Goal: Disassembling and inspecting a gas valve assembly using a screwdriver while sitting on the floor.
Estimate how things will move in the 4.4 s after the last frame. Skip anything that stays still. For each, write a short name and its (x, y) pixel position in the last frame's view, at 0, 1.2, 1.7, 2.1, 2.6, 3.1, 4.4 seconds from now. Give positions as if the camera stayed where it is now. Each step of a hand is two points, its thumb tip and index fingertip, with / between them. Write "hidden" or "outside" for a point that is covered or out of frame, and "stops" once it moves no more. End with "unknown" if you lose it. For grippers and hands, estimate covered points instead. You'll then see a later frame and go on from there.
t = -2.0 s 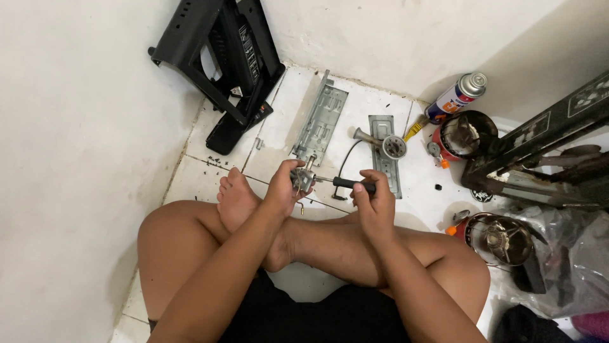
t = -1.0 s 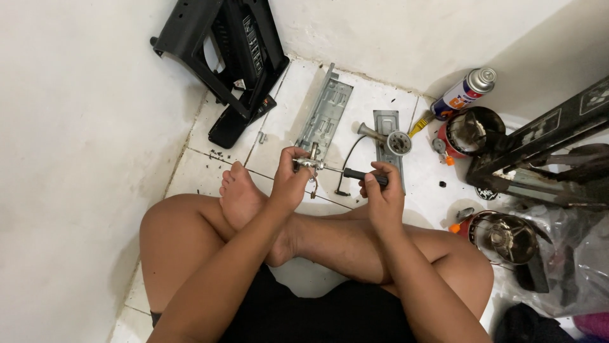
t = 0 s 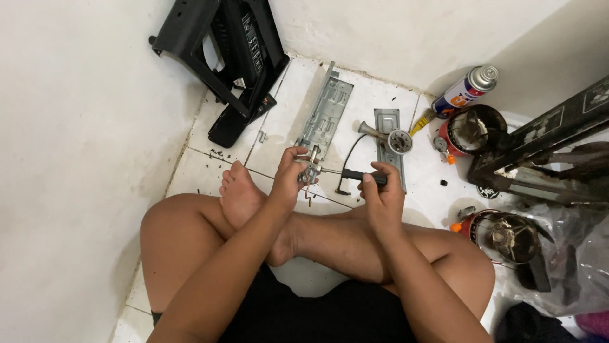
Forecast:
right hand: (370, 175)/(374, 164) (370, 172)/(370, 167) (361, 177)/(365, 167) (364, 178)/(363, 169) (364, 180)/(363, 170) (357, 180)/(367, 171) (365, 181)/(371, 165)

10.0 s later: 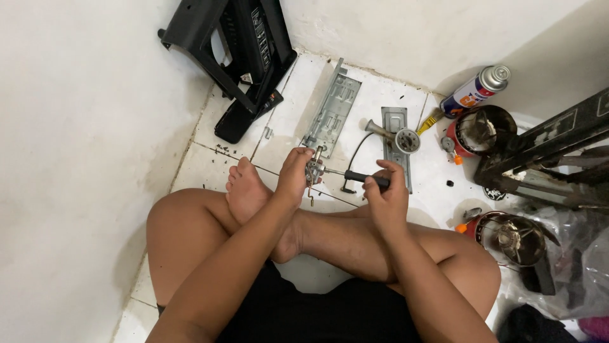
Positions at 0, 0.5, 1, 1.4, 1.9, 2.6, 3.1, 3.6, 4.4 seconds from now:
silver gas valve assembly with copper tube: (315, 171) (314, 171) (315, 170) (314, 172) (309, 169) (310, 168) (319, 163) (320, 163) (324, 160)
black-handled screwdriver: (357, 176) (356, 175) (358, 174) (357, 175) (363, 173) (358, 176) (367, 169) stops
left hand: (309, 152)/(312, 152) (308, 151)/(312, 152) (308, 151)/(312, 151) (305, 150)/(311, 151) (293, 142)/(313, 149) (295, 148)/(308, 145) (332, 174)/(306, 143) (318, 164)/(312, 147) (313, 158)/(313, 151)
right hand: (371, 178)/(379, 163) (367, 181)/(382, 164) (375, 175)/(375, 164) (371, 180)/(379, 164) (382, 176)/(381, 170) (368, 183)/(383, 164) (383, 170)/(383, 163) stops

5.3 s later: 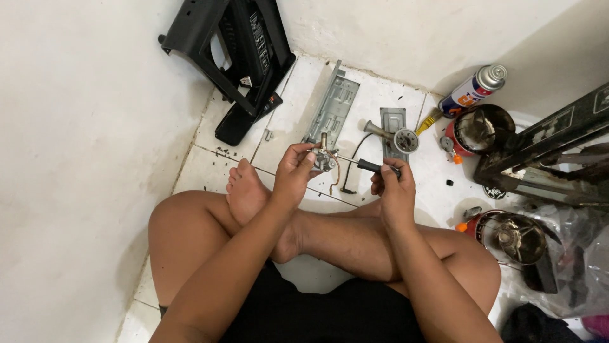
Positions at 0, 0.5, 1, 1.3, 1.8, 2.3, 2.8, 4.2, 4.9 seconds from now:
silver gas valve assembly with copper tube: (324, 159) (328, 160) (348, 183) (352, 176) (350, 174) stops
black-handled screwdriver: (368, 166) (389, 154) (366, 164) (377, 168) (375, 170) (376, 172) (374, 169) (371, 173) (370, 172)
left hand: (311, 155)/(311, 147) (323, 165)/(321, 148) (342, 183)/(343, 172) (343, 179)/(344, 172) (337, 176)/(339, 169) (336, 180)/(336, 172) (340, 181)/(337, 172) (333, 172)/(335, 166) (335, 176)/(335, 169)
right hand: (385, 167)/(384, 160) (386, 170)/(396, 162) (359, 174)/(357, 174) (362, 173)/(367, 174) (357, 176)/(365, 173) (359, 177)/(368, 172) (359, 177)/(364, 175) stops

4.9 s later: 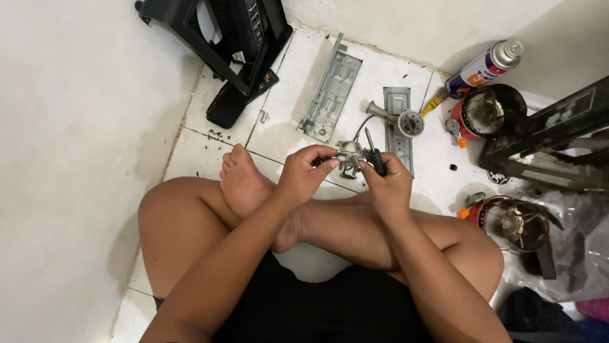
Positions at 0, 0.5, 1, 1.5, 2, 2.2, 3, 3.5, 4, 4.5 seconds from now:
silver gas valve assembly with copper tube: (350, 158) (349, 157) (350, 159) (350, 159) (368, 171) (377, 181) (374, 182) (358, 178) (348, 175) (313, 157)
black-handled screwdriver: (375, 157) (370, 161) (378, 154) (373, 160) (398, 159) (402, 164) (392, 161) (386, 167) (386, 180) (371, 178)
left hand: (338, 161)/(338, 153) (335, 160)/(336, 154) (341, 163)/(339, 154) (336, 162)/(337, 156) (356, 179)/(355, 151) (361, 181)/(370, 158) (345, 182)/(368, 151) (352, 188)/(362, 154) (338, 173)/(349, 149) (296, 146)/(308, 140)
right hand: (359, 161)/(369, 162) (357, 164)/(367, 165) (361, 160)/(367, 164) (359, 164)/(366, 164) (386, 168)/(386, 175) (388, 177)/(386, 184) (386, 186)/(392, 185) (378, 179)/(376, 184) (363, 188)/(369, 175) (372, 186)/(376, 175)

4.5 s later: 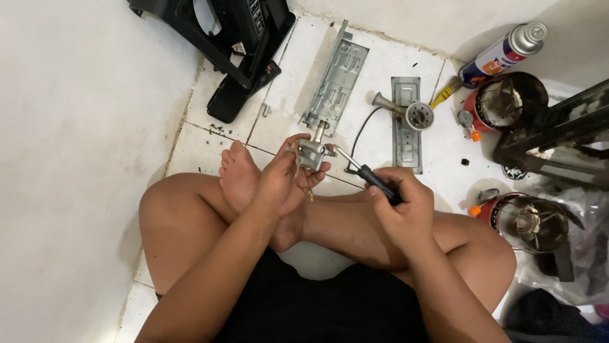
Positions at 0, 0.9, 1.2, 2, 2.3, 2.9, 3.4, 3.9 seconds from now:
silver gas valve assembly with copper tube: (311, 154) (316, 157) (314, 159) (331, 164) (333, 166) (334, 168) (340, 173) (337, 174)
left hand: (293, 143)/(306, 136) (298, 142)/(311, 138) (299, 142)/(313, 139) (330, 168)/(325, 148) (335, 179)/(332, 159) (341, 181)/(337, 153) (344, 186)/(340, 162) (341, 184)/(338, 163)
right hand: (372, 187)/(376, 175) (366, 187)/(367, 175) (362, 187)/(380, 174) (349, 174)/(356, 161) (339, 171)/(345, 166) (346, 174)/(348, 170) (356, 179)/(356, 171) (349, 181)/(353, 169)

